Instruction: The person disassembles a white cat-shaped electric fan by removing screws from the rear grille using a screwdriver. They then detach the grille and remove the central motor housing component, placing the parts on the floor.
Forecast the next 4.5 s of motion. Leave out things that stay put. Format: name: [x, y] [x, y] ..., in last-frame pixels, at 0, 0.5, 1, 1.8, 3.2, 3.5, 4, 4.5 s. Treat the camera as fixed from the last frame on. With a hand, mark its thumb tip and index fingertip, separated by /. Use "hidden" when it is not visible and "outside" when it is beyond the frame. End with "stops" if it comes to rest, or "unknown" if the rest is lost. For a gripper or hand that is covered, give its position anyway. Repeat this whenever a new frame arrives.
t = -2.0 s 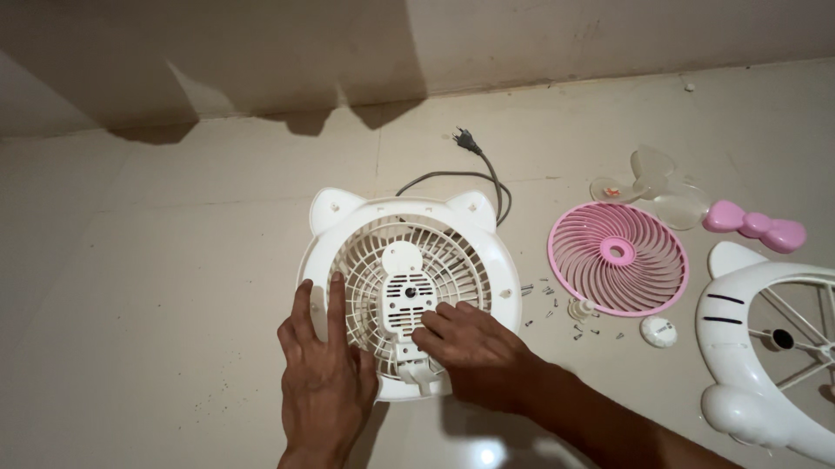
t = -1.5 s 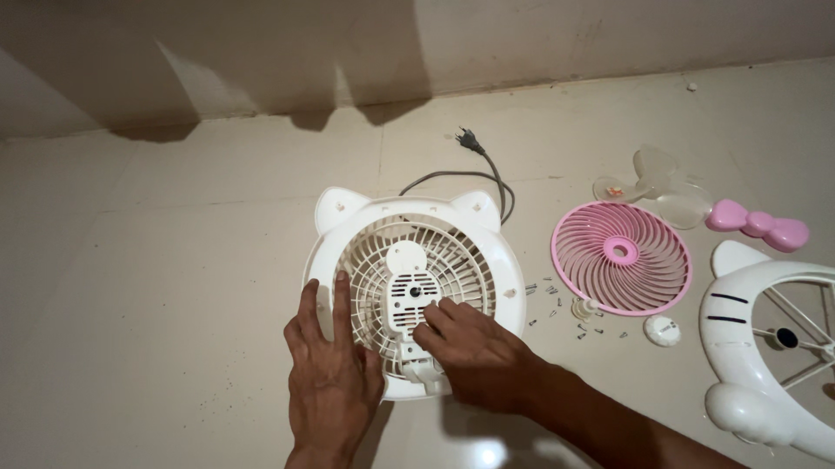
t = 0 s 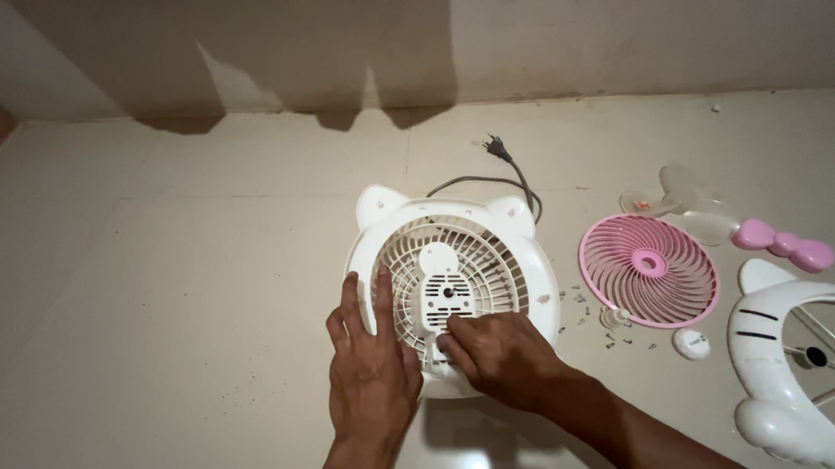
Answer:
right hand: [443, 346]/[459, 346] [450, 348]/[459, 341] [452, 346]/[461, 341] [459, 351]/[453, 339] [470, 338]/[470, 318] [473, 347]/[478, 331] [480, 346]/[473, 337] [461, 344]/[467, 336]

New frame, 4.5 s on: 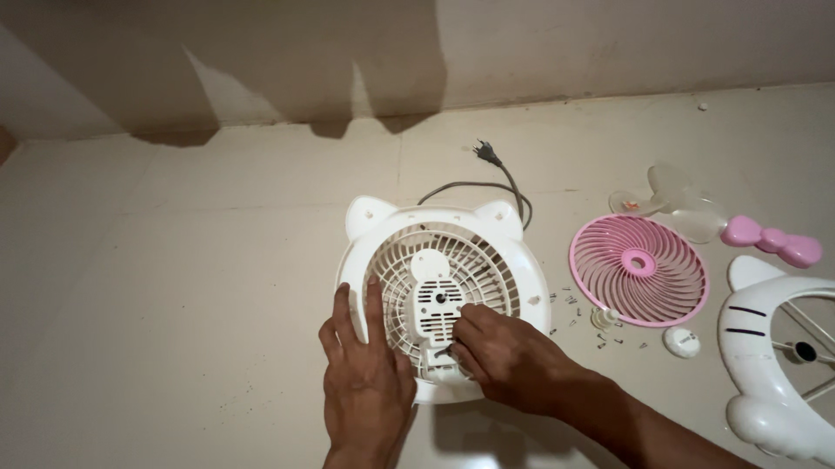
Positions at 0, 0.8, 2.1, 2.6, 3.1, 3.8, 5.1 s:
black-handled screwdriver: [446, 350] [441, 349] [448, 346] [565, 298] [619, 297] [623, 341] hidden
white cat-shaped rear fan housing with motor and cord: [441, 302] [445, 302] [443, 302] [437, 304] [434, 312] [425, 308] [425, 308]
left hand: [395, 359]/[369, 274] [395, 362]/[369, 276] [391, 362]/[365, 275] [389, 359]/[359, 280] [400, 350]/[367, 291] [560, 359]/[561, 324] [424, 351]/[411, 297]
right hand: [454, 352]/[460, 343] [452, 353]/[443, 343] [463, 346]/[458, 333] [563, 304]/[555, 288] [639, 312]/[623, 287] [643, 357]/[640, 342] [545, 335]/[551, 297]

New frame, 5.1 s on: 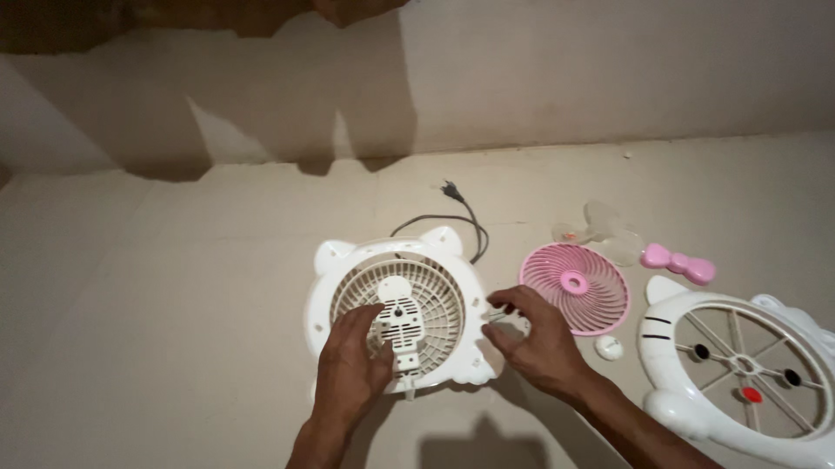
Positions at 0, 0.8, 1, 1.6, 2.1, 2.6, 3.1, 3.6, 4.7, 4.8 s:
white slotted motor cover: [401, 320] [391, 321] [390, 319] [390, 321] [387, 299] [426, 265] [563, 238] [698, 239] [662, 277] [654, 281]
left hand: [388, 347]/[378, 303] [375, 358]/[366, 294] [373, 356]/[371, 293] [371, 350]/[370, 298] [373, 328]/[365, 274] [401, 304]/[396, 236] [544, 279]/[533, 200] [684, 274]/[668, 205] [658, 286]/[646, 259] [651, 288]/[638, 262]
right hand: [485, 331]/[491, 302] [408, 352]/[398, 287] [404, 354]/[390, 288] [412, 341]/[394, 290] [409, 322]/[390, 266] [446, 301]/[436, 230] [599, 285]/[594, 202] [754, 287]/[754, 218] [707, 340]/[717, 311] [694, 349]/[712, 317]

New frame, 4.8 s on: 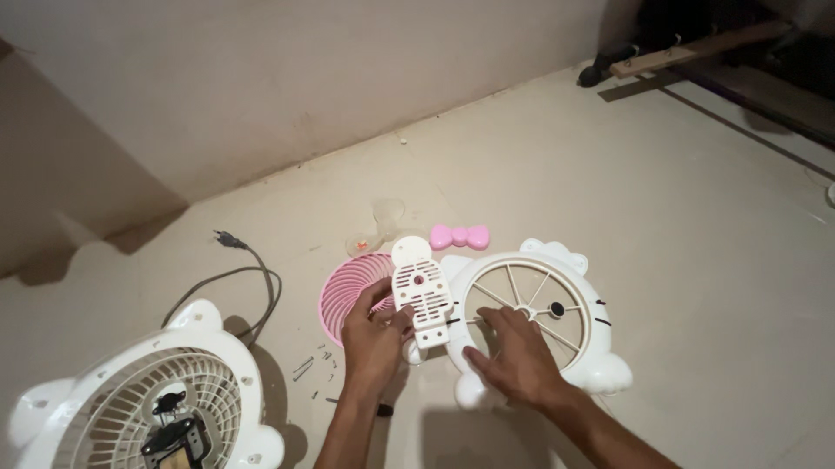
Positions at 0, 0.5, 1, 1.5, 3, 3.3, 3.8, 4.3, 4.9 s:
white slotted motor cover: [421, 290] [429, 303] [451, 301] [459, 305] [460, 317] stops
white cat-face front fan frame: [526, 314] [549, 309] [576, 299] stops
white cat-shaped rear fan housing with motor and cord: [159, 429] [159, 429] [159, 429] [159, 429] [159, 429] [159, 429] [159, 429] [159, 429] [162, 461]
left hand: [409, 308]/[395, 281] [418, 321]/[404, 294] [441, 319]/[428, 291] [448, 322]/[434, 295] [362, 318]/[355, 289] [229, 368]/[223, 321] outside outside outside
right hand: [468, 353]/[479, 307] [501, 356]/[511, 339] [514, 315]/[515, 297] [482, 312]/[477, 297] [453, 299]/[461, 272] [357, 324]/[368, 287] [130, 435]/[158, 371] [146, 461]/[173, 391] [192, 441]/[198, 394]

